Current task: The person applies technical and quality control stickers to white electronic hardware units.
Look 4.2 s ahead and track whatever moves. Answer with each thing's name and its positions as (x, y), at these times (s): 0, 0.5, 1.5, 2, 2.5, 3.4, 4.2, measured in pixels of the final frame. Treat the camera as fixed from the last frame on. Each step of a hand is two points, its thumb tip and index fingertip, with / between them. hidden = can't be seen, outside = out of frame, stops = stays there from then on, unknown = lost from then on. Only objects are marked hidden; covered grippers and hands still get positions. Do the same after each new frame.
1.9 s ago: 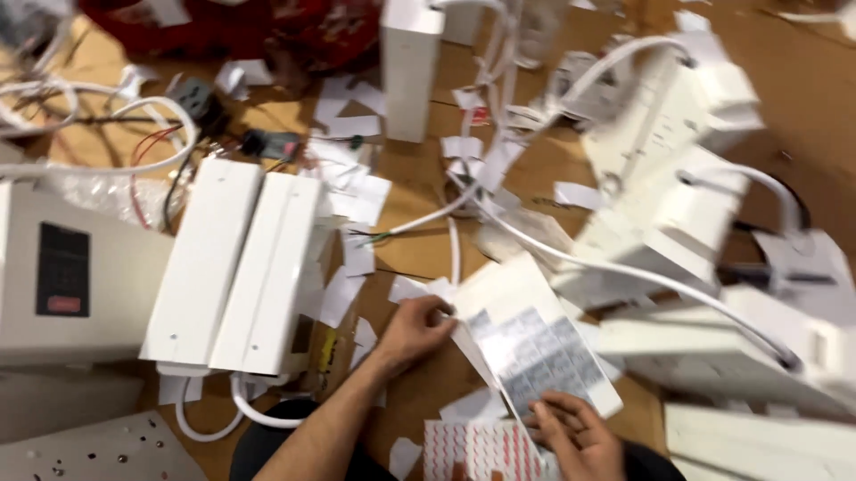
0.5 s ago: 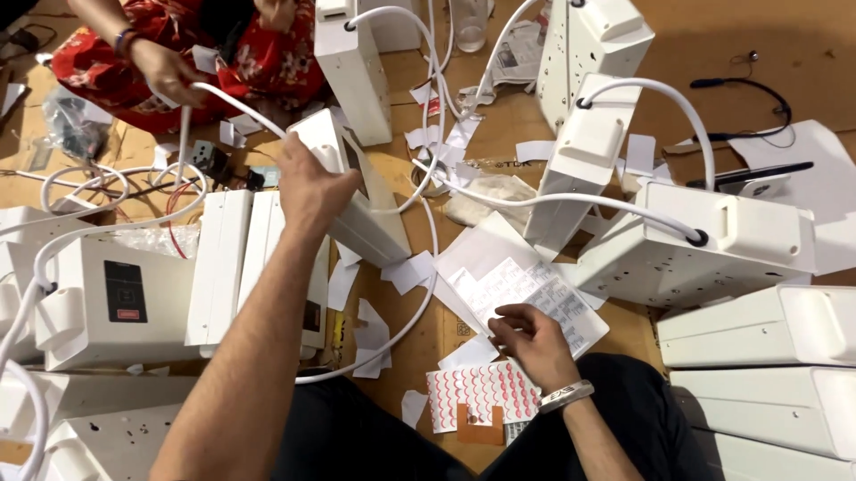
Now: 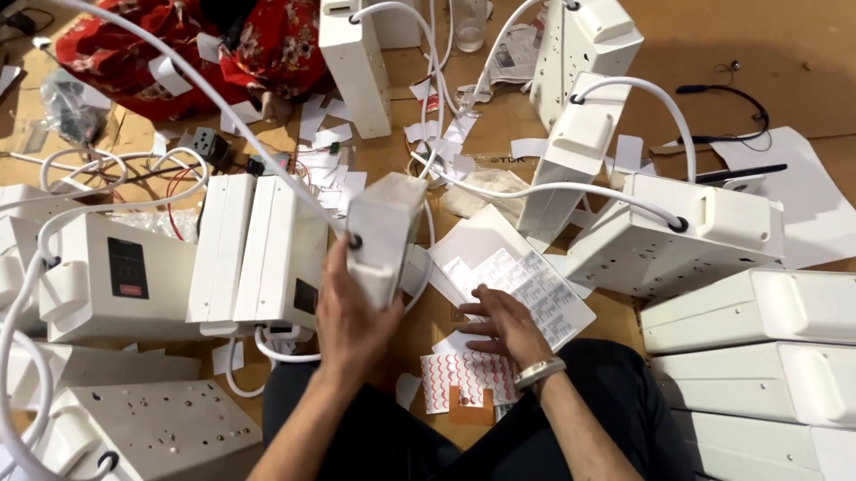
white hardware unit with cable: (384, 238) (406, 301) (450, 284) (386, 353) outside outside outside
left hand: (393, 294)/(341, 236) (391, 391)/(411, 368) (383, 372)/(363, 339) (310, 421)/(293, 408) outside outside outside
right hand: (483, 292)/(473, 296) (427, 256)/(453, 267) (442, 318)/(504, 288) (469, 351)/(442, 342) (391, 448)/(349, 444) outside outside

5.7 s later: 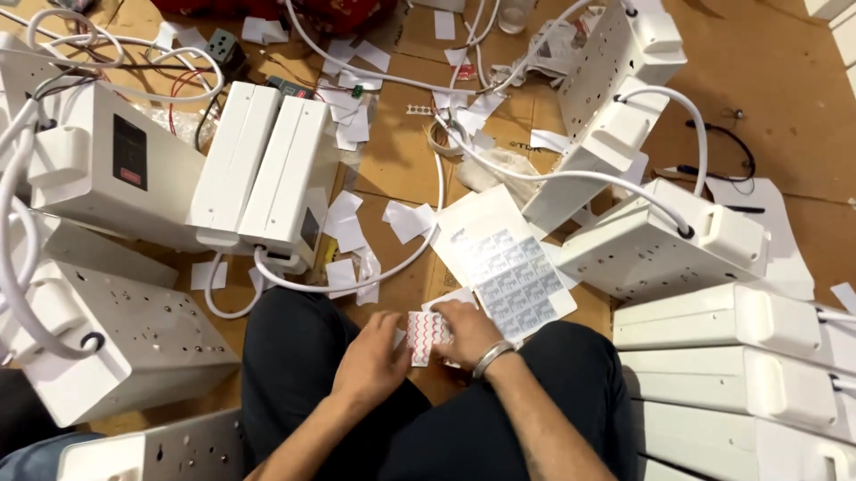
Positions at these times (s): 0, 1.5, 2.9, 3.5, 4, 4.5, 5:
white hardware unit with cable: (615, 60) (615, 60) (496, 42) (424, 284) (379, 278) (381, 241) (372, 251)
red and white sticker sheet: (428, 337) (450, 338) stops
left hand: (413, 340)/(407, 311) (425, 291)/(428, 289) (357, 214)/(387, 216) (363, 279)/(369, 260) (340, 262)/(345, 248) (377, 249)/(355, 224) (319, 277)/(298, 242)
right hand: (434, 342)/(435, 304) (565, 108)/(593, 88) (514, 119)/(559, 8) (457, 325)/(398, 262) (407, 284)/(345, 265) (390, 288)/(374, 229) (409, 274)/(382, 220)

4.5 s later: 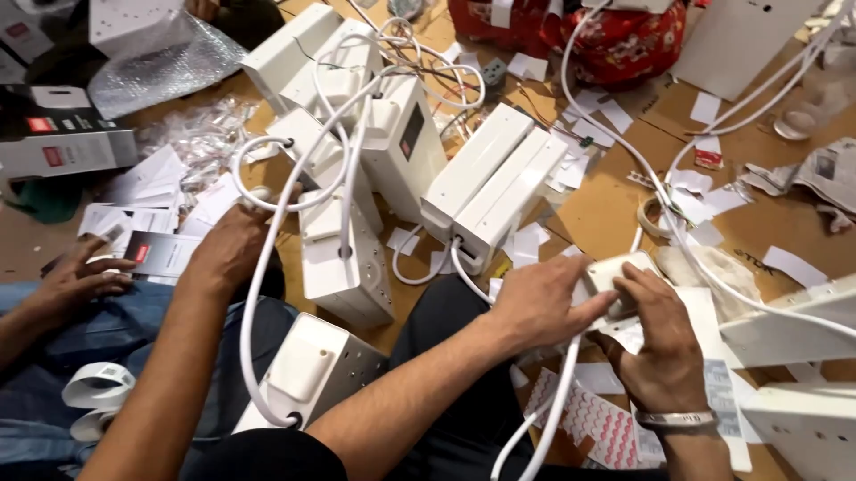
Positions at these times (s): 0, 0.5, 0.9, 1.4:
white hardware unit with cable: (613, 291) (594, 295) stops
left hand: (612, 298)/(591, 262) (570, 296)/(556, 256) (348, 284)/(308, 271) (349, 248)/(316, 189)
right hand: (594, 339)/(619, 279) (621, 336)/(626, 273) (416, 294)/(420, 241) (359, 307)/(353, 283)

